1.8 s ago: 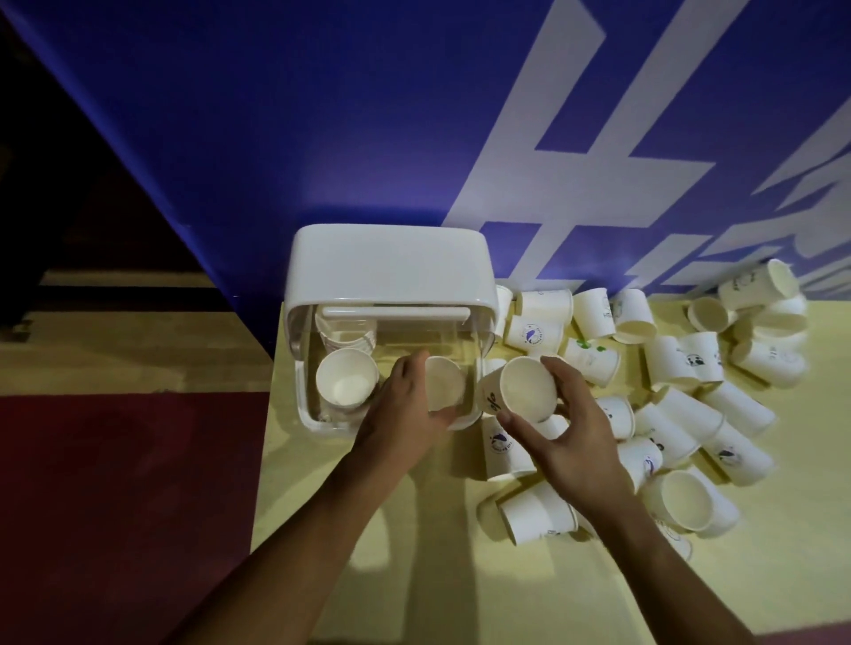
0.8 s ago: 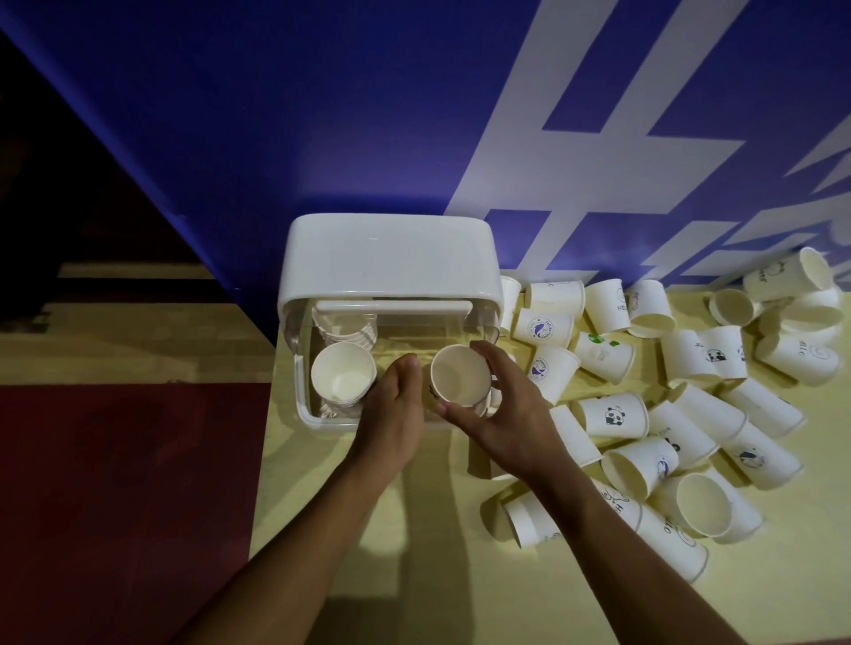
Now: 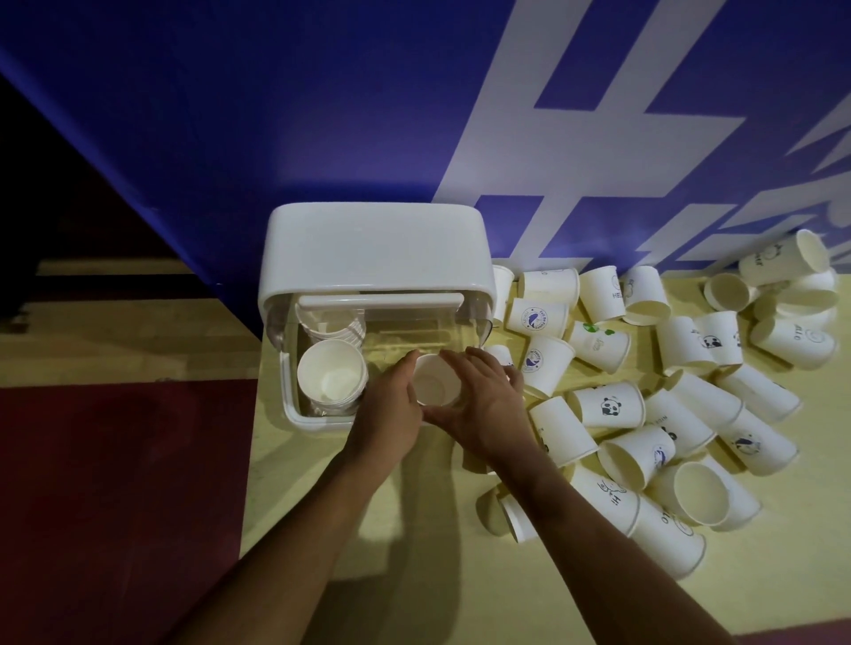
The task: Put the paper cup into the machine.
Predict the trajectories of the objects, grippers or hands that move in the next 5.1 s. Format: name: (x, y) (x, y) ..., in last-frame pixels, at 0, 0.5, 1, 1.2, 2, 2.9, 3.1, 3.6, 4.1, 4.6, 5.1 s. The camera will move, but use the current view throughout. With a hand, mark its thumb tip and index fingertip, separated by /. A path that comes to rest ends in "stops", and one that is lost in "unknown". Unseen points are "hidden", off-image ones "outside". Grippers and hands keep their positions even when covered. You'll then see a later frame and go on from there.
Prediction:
paper cup with green print: (600, 346) (600, 346) (600, 346) (606, 347) (630, 319) (441, 375) (439, 369) (437, 381) hidden hidden hidden
paper cup with panda print: (719, 339) (719, 339) (719, 339) (719, 339) (728, 316) (537, 377) (532, 377) (524, 373) (464, 369) (444, 380) (438, 380)
left hand: (408, 386)/(417, 348) (488, 382)/(487, 354) (635, 355)/(629, 305) (622, 359)/(639, 321) (668, 339)/(645, 276) (467, 406)/(439, 340) (460, 395)/(435, 335) (458, 406)/(429, 347) (423, 358)/(430, 334) (417, 376)/(425, 353) (438, 383)/(433, 349)
right hand: (414, 407)/(444, 349) (538, 391)/(562, 353) (695, 361)/(712, 334) (732, 362)/(756, 337) (711, 315)/(736, 303) (528, 401)/(548, 348) (518, 408)/(544, 352) (512, 404)/(540, 340) (446, 399)/(477, 334) (426, 408)/(452, 347) (475, 405)/(498, 358)

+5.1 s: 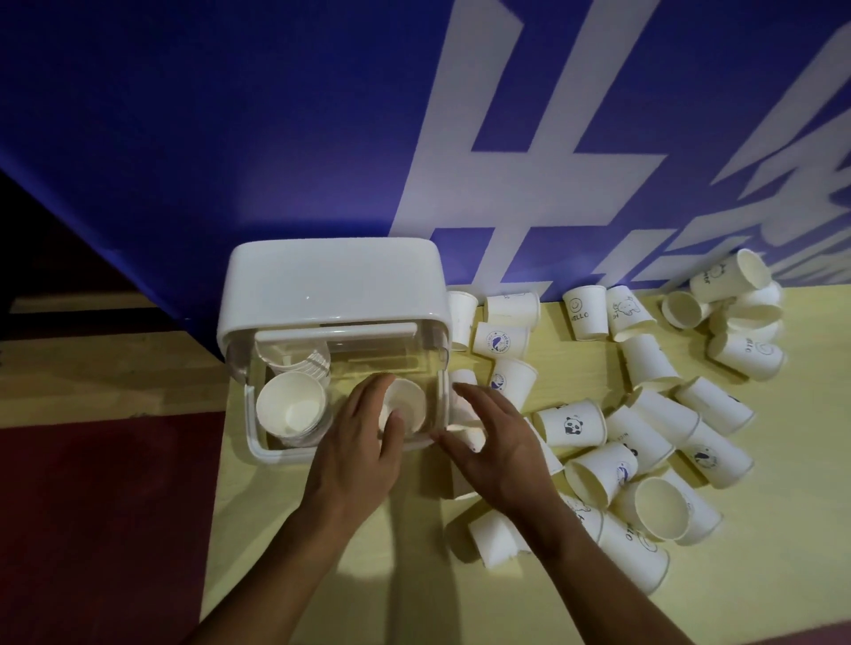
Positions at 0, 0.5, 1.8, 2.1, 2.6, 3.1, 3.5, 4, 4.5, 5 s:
paper cup with line drawing: (730, 275) (730, 275) (764, 271) (772, 260) (689, 297) (438, 387) (385, 407) (388, 410) (400, 396) (399, 401)
paper cup with faint sketch: (753, 307) (753, 307) (771, 292) (756, 288) (752, 305) (570, 400) (476, 426) (466, 418) (482, 412) (485, 409)
left hand: (397, 411)/(393, 377) (644, 343)/(622, 311) (787, 289)/(757, 237) (795, 282)/(771, 221) (715, 327)/(685, 256) (476, 415)/(426, 344) (408, 433)/(375, 370) (408, 435)/(375, 377) (421, 420)/(383, 365) (414, 426)/(385, 370)
right hand: (434, 430)/(457, 383) (697, 378)/(705, 350) (739, 317)/(783, 302) (733, 303)/(764, 290) (773, 320)/(760, 314) (595, 423)/(567, 367) (505, 449)/(468, 398) (443, 459)/(457, 387) (455, 445)/(482, 375) (460, 443)/(481, 379)

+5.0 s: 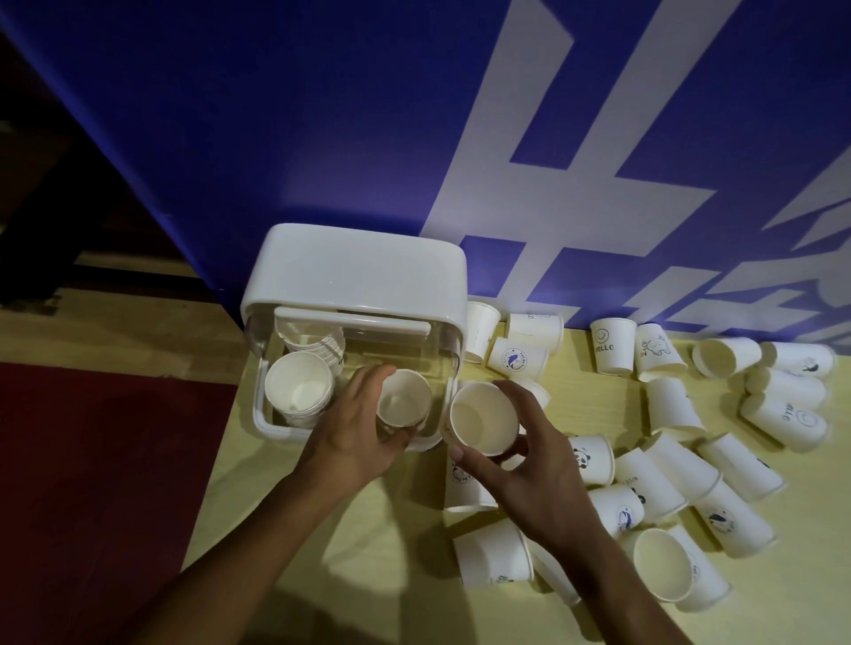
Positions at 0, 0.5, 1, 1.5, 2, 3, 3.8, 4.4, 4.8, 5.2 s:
paper cup with faint sketch: (483, 419) (451, 402) (399, 396) (401, 405) (409, 399) (409, 399) (409, 399) (409, 399) hidden hidden
white paper cup with small print: (726, 356) (726, 356) (726, 356) (726, 356) (726, 356) (755, 356) (766, 369) (519, 419) (389, 418) (398, 391)
HELLO smiley paper cup: (785, 420) (785, 420) (785, 420) (785, 420) (785, 420) (785, 420) (844, 414) (663, 430) (486, 419) (472, 411)
left hand: (413, 428)/(394, 367) (395, 425)/(386, 365) (377, 391)/(386, 361) (375, 408)/(391, 375) (415, 417)/(418, 369) (772, 389)/(762, 333) (789, 390)/(785, 336) (581, 459)/(534, 372) (418, 450)/(382, 380) (419, 412)/(387, 353)
right hand: (453, 450)/(486, 390) (422, 437)/(462, 374) (376, 424)/(409, 370) (376, 430)/(416, 372) (467, 439)/(497, 394) (816, 448)/(847, 413) (841, 448)/outside (649, 460)/(662, 384) (459, 448)/(496, 385) (446, 436)/(481, 378)

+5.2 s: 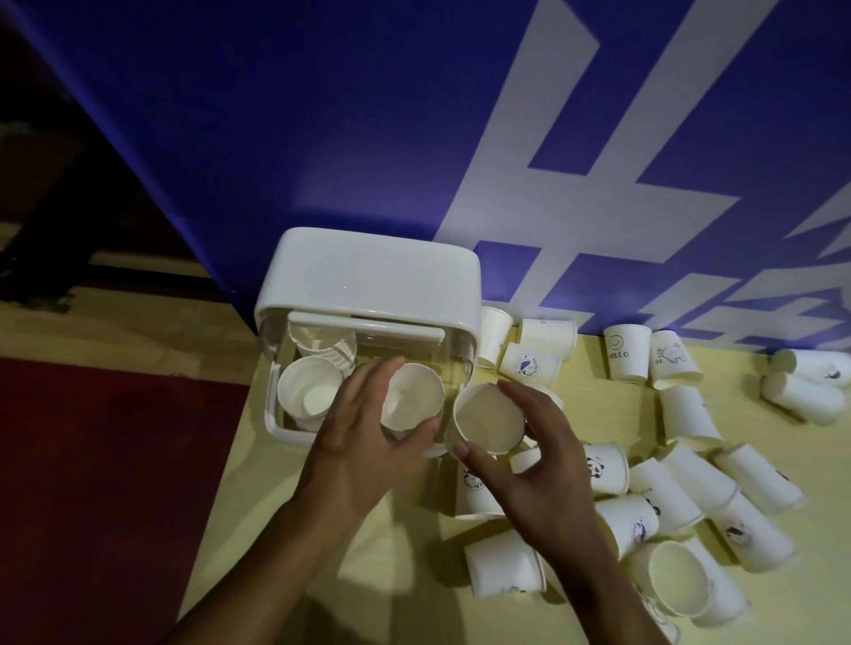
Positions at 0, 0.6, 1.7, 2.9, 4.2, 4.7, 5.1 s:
HELLO smiley paper cup: (487, 420) (485, 427) (416, 391) (414, 406) hidden hidden hidden
mostly plain white paper cup: (803, 398) (803, 398) (803, 398) (803, 398) (803, 398) (816, 411) (845, 395)
left hand: (433, 421)/(400, 360) (433, 435)/(409, 374) (359, 446)/(360, 389) (397, 423)/(392, 381) outside (830, 418)/outside outside
right hand: (461, 446)/(497, 387) (463, 452)/(498, 394) (394, 415)/(429, 366) (394, 421)/(420, 373) outside outside (822, 407)/(838, 356)

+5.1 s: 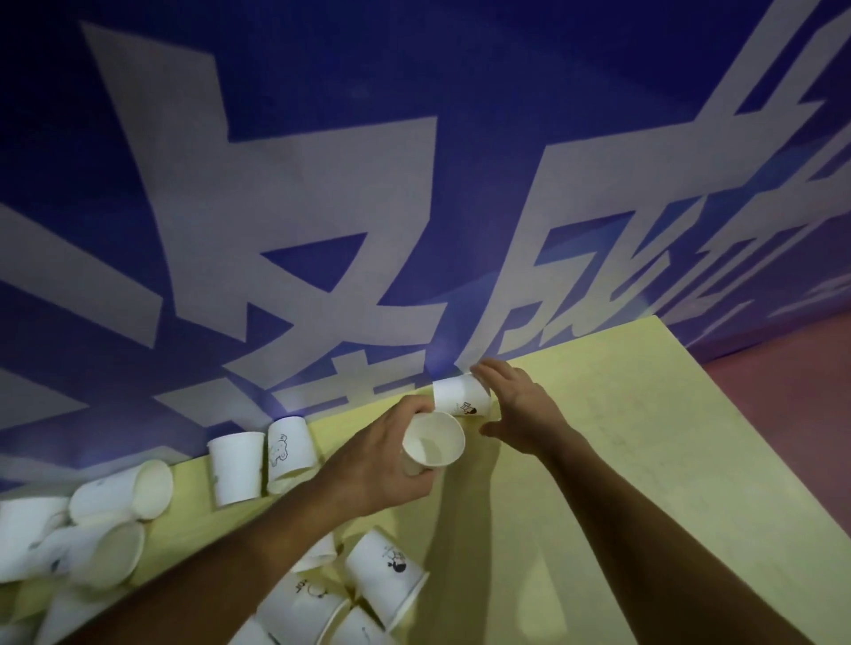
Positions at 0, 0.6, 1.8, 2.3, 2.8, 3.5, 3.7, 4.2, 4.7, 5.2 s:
mostly plain white paper cup: (431, 442) (296, 500) outside outside outside hidden hidden hidden hidden hidden
paper cup with dark cartoon figure: (461, 395) (451, 441) outside outside outside outside outside outside outside outside
paper cup with black text: (271, 546) (271, 546) (271, 546) (271, 546) (271, 546) (271, 546) (271, 546) (271, 546) (271, 546) (301, 552)
left hand: (442, 469)/(435, 409) (316, 542)/(297, 455) outside outside outside outside outside outside outside (263, 544)/(324, 528)
right hand: (473, 432)/(471, 370) (427, 466)/(466, 409) outside outside outside outside outside outside outside/(145, 623) (409, 558)/(425, 511)

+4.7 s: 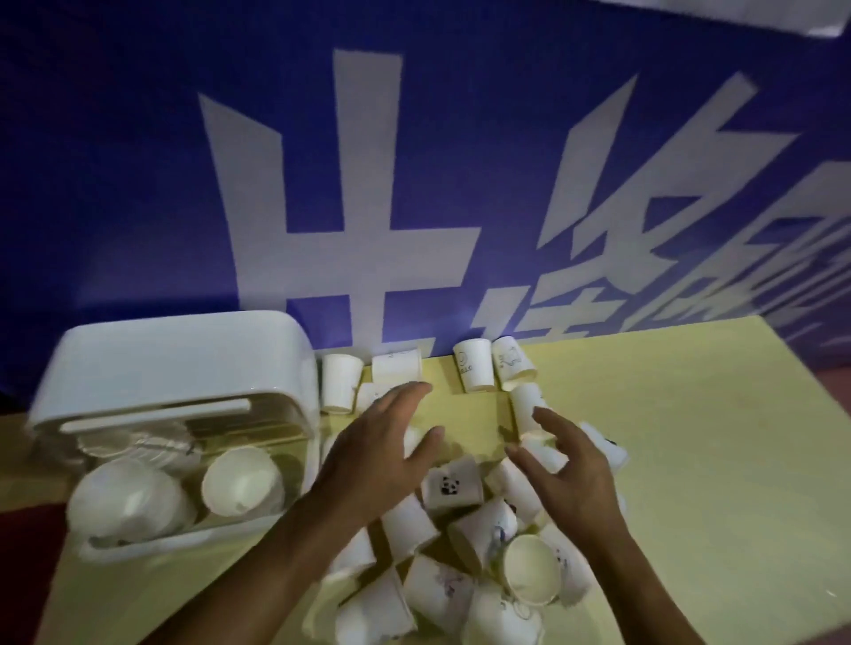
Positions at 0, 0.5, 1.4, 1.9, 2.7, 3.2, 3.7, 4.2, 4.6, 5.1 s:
paper cup with black text: (531, 410) (545, 420) (474, 385) (438, 409) (169, 503) (237, 473) (230, 483) hidden hidden hidden
paper cup with animal outline: (513, 362) (513, 362) (509, 360) (521, 379) (286, 501) (329, 489) (309, 474) (208, 472) (217, 479) (218, 484)
left hand: (441, 427)/(432, 382) (513, 413)/(556, 409) (494, 402)/(460, 353) (456, 425)/(423, 373) (211, 529)/(162, 459) (263, 496)/(226, 438) (251, 496)/(219, 443) (176, 477)/(201, 439) (200, 483)/(221, 450) (203, 496)/(213, 449)
right hand: (509, 451)/(531, 412) (643, 424)/(648, 399) (537, 385)/(501, 367) (513, 396)/(516, 352) (267, 533)/(304, 457) (316, 519)/(353, 445) (290, 505)/(332, 433) (183, 510)/(226, 438) (194, 516)/(238, 442) (243, 517)/(290, 442)

